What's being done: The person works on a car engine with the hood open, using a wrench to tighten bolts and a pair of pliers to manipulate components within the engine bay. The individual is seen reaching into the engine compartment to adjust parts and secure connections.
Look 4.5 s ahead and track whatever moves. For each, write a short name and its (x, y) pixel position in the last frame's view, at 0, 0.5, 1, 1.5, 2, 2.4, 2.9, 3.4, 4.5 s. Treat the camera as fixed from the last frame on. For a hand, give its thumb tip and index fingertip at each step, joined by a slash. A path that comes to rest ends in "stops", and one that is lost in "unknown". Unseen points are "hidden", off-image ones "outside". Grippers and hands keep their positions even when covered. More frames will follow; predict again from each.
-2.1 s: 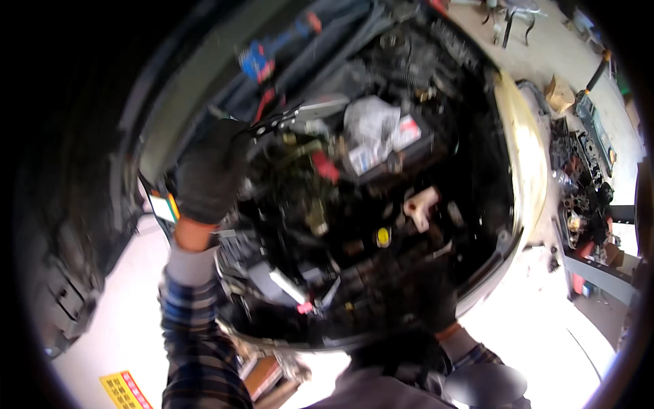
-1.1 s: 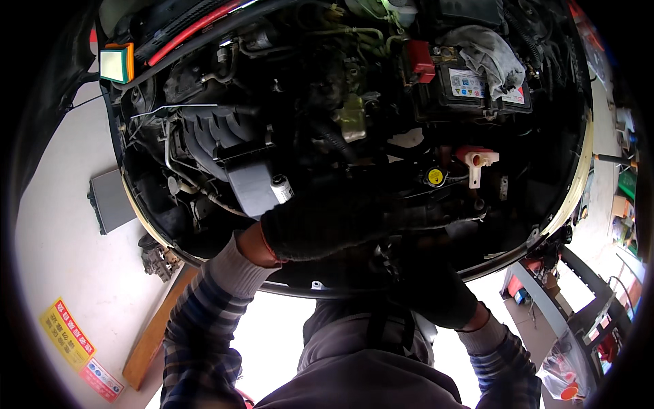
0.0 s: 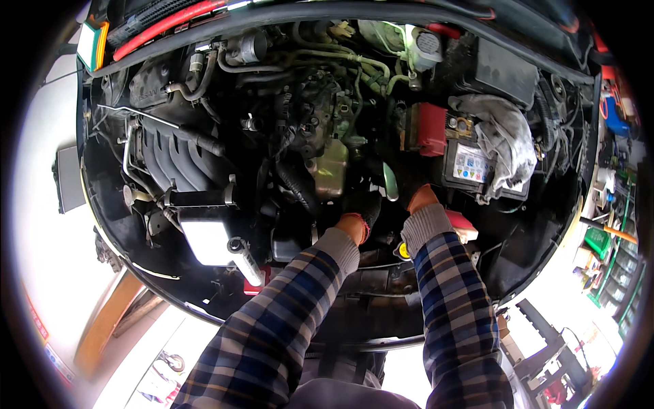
metal pliers: (387, 179) (385, 173) (381, 168) (382, 168) (390, 156) (377, 147) (364, 150) (380, 150) (384, 148)
left hand: (372, 177)/(369, 168) (383, 196)/(382, 191) (382, 208)/(381, 207) (385, 201)/(385, 200) (390, 206)/(387, 204) (338, 210)/(352, 182) (248, 84)/(276, 65) (248, 89)/(277, 70) (252, 93)/(260, 70)
right hand: (379, 164)/(379, 163) (385, 156)/(384, 150) (388, 165)/(387, 156) (390, 165)/(391, 157) (383, 174)/(386, 167) (372, 164)/(379, 159) (360, 160)/(365, 161) (368, 174)/(372, 178) (374, 172)/(375, 179)

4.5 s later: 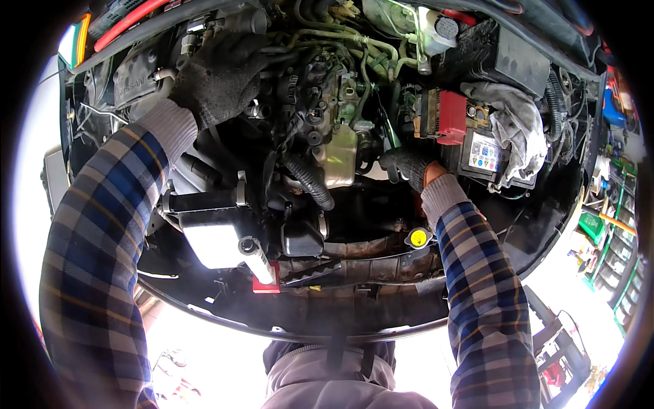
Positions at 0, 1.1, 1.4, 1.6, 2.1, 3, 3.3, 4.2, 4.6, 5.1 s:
metal pliers: (390, 133) (380, 157) (388, 162) (384, 157) (390, 154) (390, 156) (389, 156) (392, 156) (388, 154) (385, 135)
right hand: (380, 158)/(381, 164) (376, 160)/(381, 155) (379, 154)/(383, 148) (379, 150)/(382, 142) (390, 147)/(387, 134) (387, 128)/(383, 127) (375, 139)/(378, 133) (376, 123)/(382, 117) (375, 131)/(380, 127) (369, 143)/(370, 154)

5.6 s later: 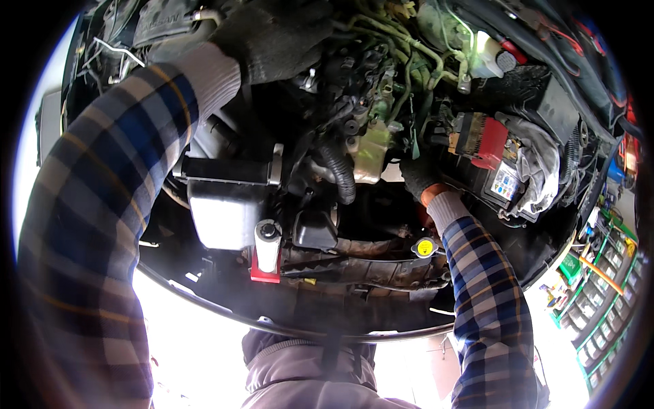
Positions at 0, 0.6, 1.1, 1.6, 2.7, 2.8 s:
metal pliers: (415, 141) (402, 134) (394, 130) (413, 134) (396, 184) (396, 193)
left hand: (315, 48)/(330, 29) (304, 43)/(328, 21) (295, 44)/(319, 22) (310, 48)/(329, 29) (292, 43)/(308, 28) (294, 42)/(311, 28)
right hand: (396, 156)/(398, 164) (380, 158)/(391, 160) (386, 158)/(386, 155) (391, 155)/(391, 153) (393, 172)/(396, 164) (393, 176)/(393, 171)

